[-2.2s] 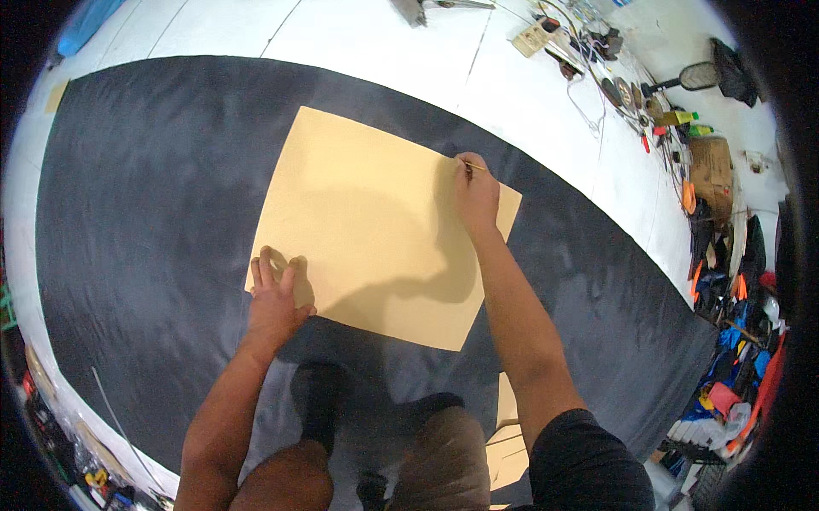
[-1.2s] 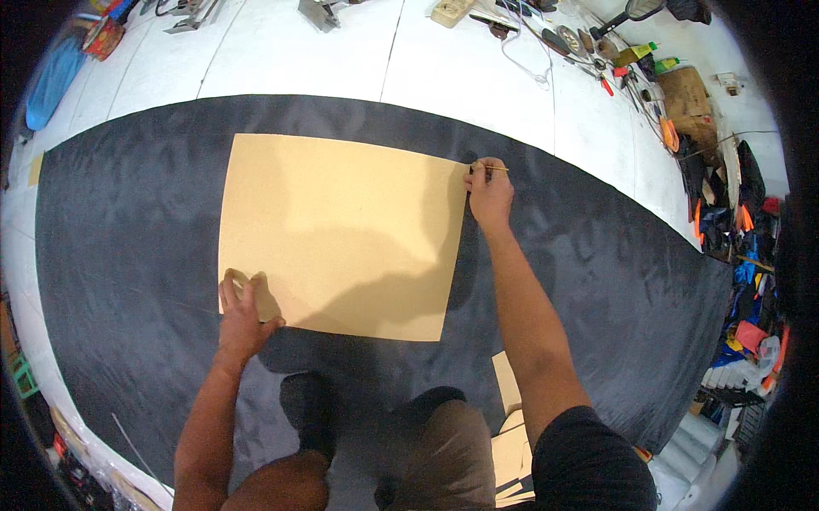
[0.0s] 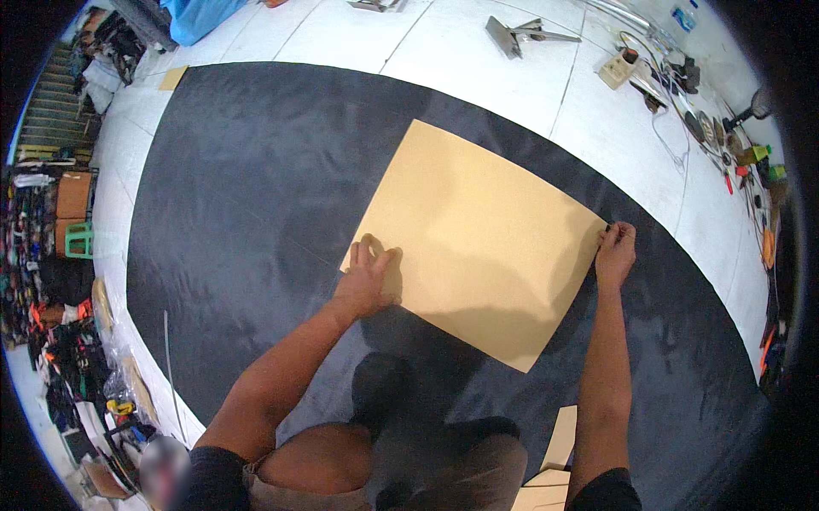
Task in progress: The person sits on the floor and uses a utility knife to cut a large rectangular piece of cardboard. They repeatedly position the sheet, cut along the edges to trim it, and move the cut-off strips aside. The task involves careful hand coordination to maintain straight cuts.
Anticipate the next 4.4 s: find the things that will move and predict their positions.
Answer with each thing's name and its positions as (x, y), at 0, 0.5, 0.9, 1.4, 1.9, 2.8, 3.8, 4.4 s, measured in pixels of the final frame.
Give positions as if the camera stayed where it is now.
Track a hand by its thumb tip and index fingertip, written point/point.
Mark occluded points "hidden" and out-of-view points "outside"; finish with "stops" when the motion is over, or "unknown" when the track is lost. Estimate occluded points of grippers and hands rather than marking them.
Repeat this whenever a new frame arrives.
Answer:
large rectangular tan cardboard sheet: (473, 240) (480, 246) (484, 247) (486, 248) (477, 241) (506, 252) (499, 248) (499, 248)
thin yellow pencil-like tool: (613, 229) (596, 250) hidden hidden hidden hidden (612, 267) (606, 220)
left hand: (394, 301)/(396, 250) (386, 301)/(385, 250) (385, 295)/(384, 246) (384, 292)/(384, 240) (384, 290)/(384, 239) (443, 280)/(455, 231) (533, 304)/(573, 253) (533, 304)/(575, 254)
right hand: (616, 227)/(620, 225) (595, 249)/(599, 243) (590, 260)/(592, 253) (569, 296)/(574, 288) (560, 334)/(567, 323) (496, 353)/(512, 331) (618, 259)/(606, 257) (609, 224)/(607, 218)

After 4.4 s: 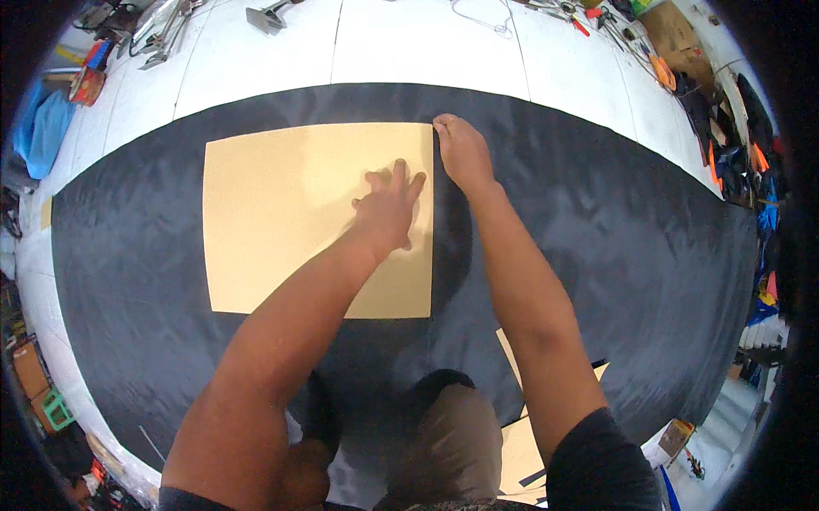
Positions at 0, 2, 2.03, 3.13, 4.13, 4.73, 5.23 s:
large rectangular tan cardboard sheet: (316, 215) (316, 215) (316, 215) (195, 368) (267, 496) (269, 504) (312, 502)
thin yellow pencil-like tool: (438, 125) hidden hidden hidden (515, 345) (405, 439) hidden
left hand: (404, 247)/(422, 176) (403, 237)/(423, 169) (403, 237)/(423, 169) (247, 375)/(229, 355) (312, 496)/(299, 482) (314, 484)/(292, 479) (374, 489)/(353, 481)
right hand: (442, 127)/(439, 123) (440, 168)/(437, 158) (440, 159)/(437, 149) (495, 369)/(499, 356) (509, 352)/(519, 333) (411, 448)/(408, 439) outside

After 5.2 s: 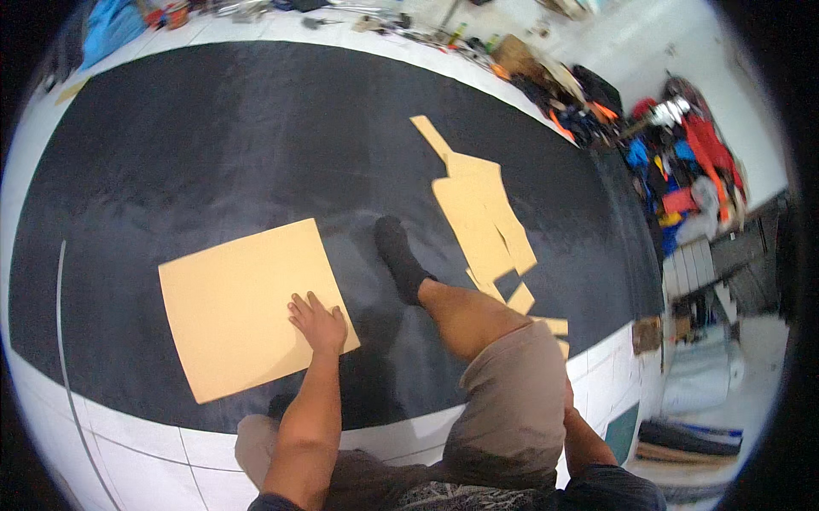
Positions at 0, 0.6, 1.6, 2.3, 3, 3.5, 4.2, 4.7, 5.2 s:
large rectangular tan cardboard sheet: (253, 310) (294, 314) (316, 311) (314, 310) (303, 316) (401, 348) (443, 314) (449, 313) (450, 318)
thin yellow pencil-like tool: hidden hidden hidden (534, 271) (545, 316) (473, 359) (515, 345) (508, 360) (503, 356)
tan cardboard pattern with rounded corners: (470, 227) (470, 227) (451, 229) (530, 242) (537, 242) stops
tan cardboard strip: hidden (470, 312) (562, 290) stops
left hand: (334, 309)/(307, 294) (392, 336)/(373, 316) (373, 344)/(357, 324) (371, 342)/(354, 322) (371, 339)/(355, 317) (468, 356)/(462, 340) (325, 409)/(315, 376) (337, 396)/(332, 358) (337, 397)/(330, 359)
right hand: (549, 374)/(554, 362) (496, 325)/(492, 313) (457, 251)/(456, 236) (526, 276)/(533, 267) (536, 321)/(539, 314) (468, 379)/(466, 365) (510, 353)/(512, 340) (507, 363)/(508, 352) (498, 361)/(500, 349)

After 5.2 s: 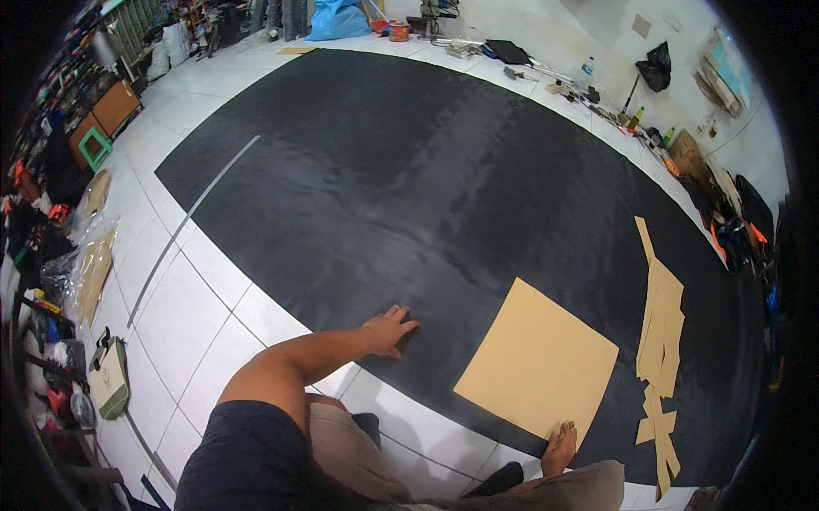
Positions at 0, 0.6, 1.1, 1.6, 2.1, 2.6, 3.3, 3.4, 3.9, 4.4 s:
large rectangular tan cardboard sheet: (540, 365) (539, 365) (537, 368) (540, 367) (532, 371) (527, 374) (530, 374) (527, 375) stops
thin yellow pencil-like tool: (563, 433) (558, 435) (555, 438) (557, 440) (561, 439) (554, 445) (554, 445) (554, 445) (554, 449) (552, 451)
left hand: (398, 357)/(417, 324) (391, 356)/(411, 322) (390, 354)/(411, 323) (401, 352)/(414, 323) (419, 364)/(444, 339) (444, 382)/(467, 344) (451, 378)/(471, 335) (462, 361)/(481, 318) (463, 342)/(488, 301) (463, 340)/(490, 299)
right hand: (556, 436)/(565, 425) (547, 438)/(561, 427) (544, 441)/(558, 430) (549, 443)/(562, 431) (552, 440)/(565, 429) (543, 449)/(556, 437) unknown

